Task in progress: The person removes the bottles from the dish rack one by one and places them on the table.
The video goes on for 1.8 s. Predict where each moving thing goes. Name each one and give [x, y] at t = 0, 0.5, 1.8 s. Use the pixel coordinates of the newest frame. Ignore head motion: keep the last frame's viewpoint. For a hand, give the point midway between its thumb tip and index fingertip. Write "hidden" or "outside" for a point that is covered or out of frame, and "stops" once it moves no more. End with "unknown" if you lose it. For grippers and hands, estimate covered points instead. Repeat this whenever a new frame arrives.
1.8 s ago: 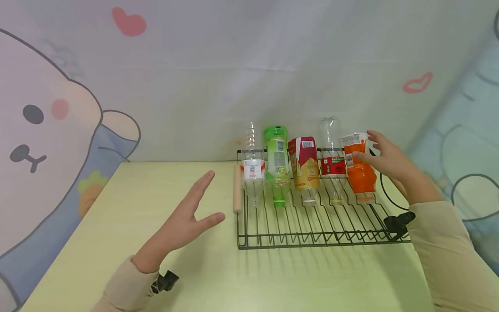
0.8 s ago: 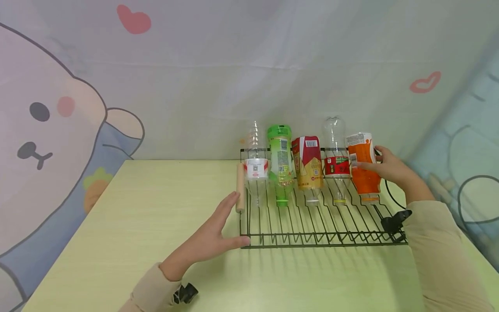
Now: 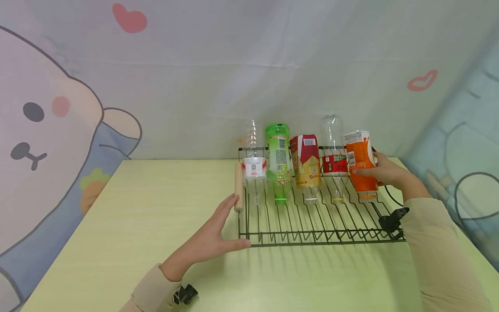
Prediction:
orange plastic bottle: [361, 165] [361, 165] [355, 127]
left hand: [243, 212] [243, 213] [237, 195]
right hand: [352, 161] [350, 163] [344, 128]

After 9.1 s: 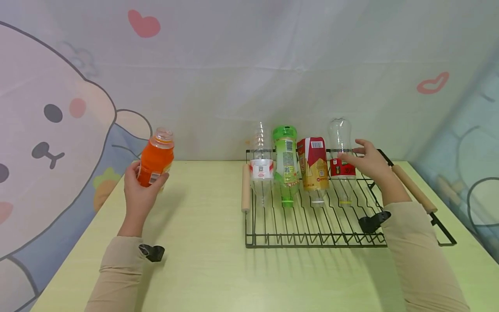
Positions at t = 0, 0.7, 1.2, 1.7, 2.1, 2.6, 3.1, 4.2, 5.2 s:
orange plastic bottle: [155, 162] [136, 170] [132, 175] [132, 178] [130, 179] stops
clear bottle with red label and yellow neck ring: [342, 160] [342, 160] [342, 160] [342, 161] [342, 161] [342, 161] [344, 158] [353, 134] [325, 137]
left hand: [158, 167] [142, 172] [140, 177] [139, 179] [138, 180] [138, 180] [137, 179] [116, 157] [165, 149]
right hand: [340, 146] [339, 150] [338, 154] [336, 157] [336, 160] [336, 161] [337, 159] [348, 137] [323, 138]

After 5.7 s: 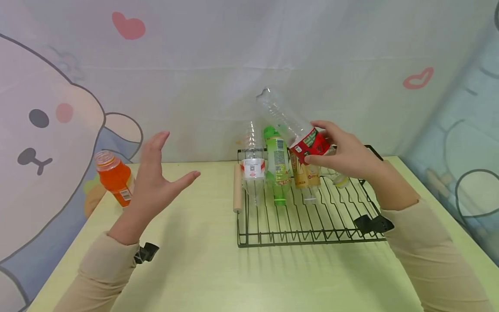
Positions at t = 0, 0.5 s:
clear bottle with red label and yellow neck ring: [303, 139] [292, 150]
left hand: [186, 153] [211, 159]
right hand: [303, 141] [292, 151]

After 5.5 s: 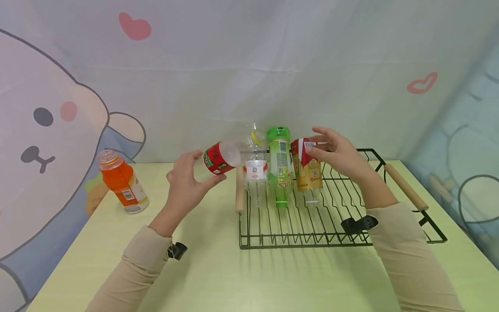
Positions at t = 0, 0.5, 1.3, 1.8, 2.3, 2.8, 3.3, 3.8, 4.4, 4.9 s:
clear bottle with red label and yellow neck ring: [215, 160] [201, 159] [184, 158] [174, 160] [167, 163] [165, 164] [164, 165] [164, 165] [163, 165] [160, 162]
bottle with red and gold label: [308, 170] [308, 170] [308, 170] [308, 170] [308, 170] [308, 169] [308, 169] [308, 169] [309, 166] [317, 155]
left hand: [214, 164] [201, 164] [186, 163] [178, 165] [172, 167] [170, 169] [169, 169] [169, 169] [168, 169] [163, 165]
right hand: [304, 139] [308, 142] [311, 144] [309, 149] [308, 154] [306, 157] [306, 161] [305, 163] [307, 160] [314, 149]

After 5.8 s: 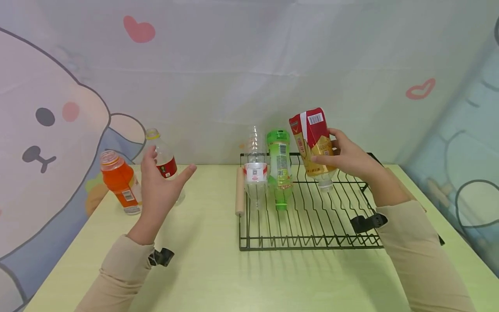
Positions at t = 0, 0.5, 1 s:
bottle with red and gold label: [313, 147] [305, 154] [296, 161]
left hand: [177, 155] [204, 155] [228, 160]
right hand: [313, 143] [304, 150] [292, 159]

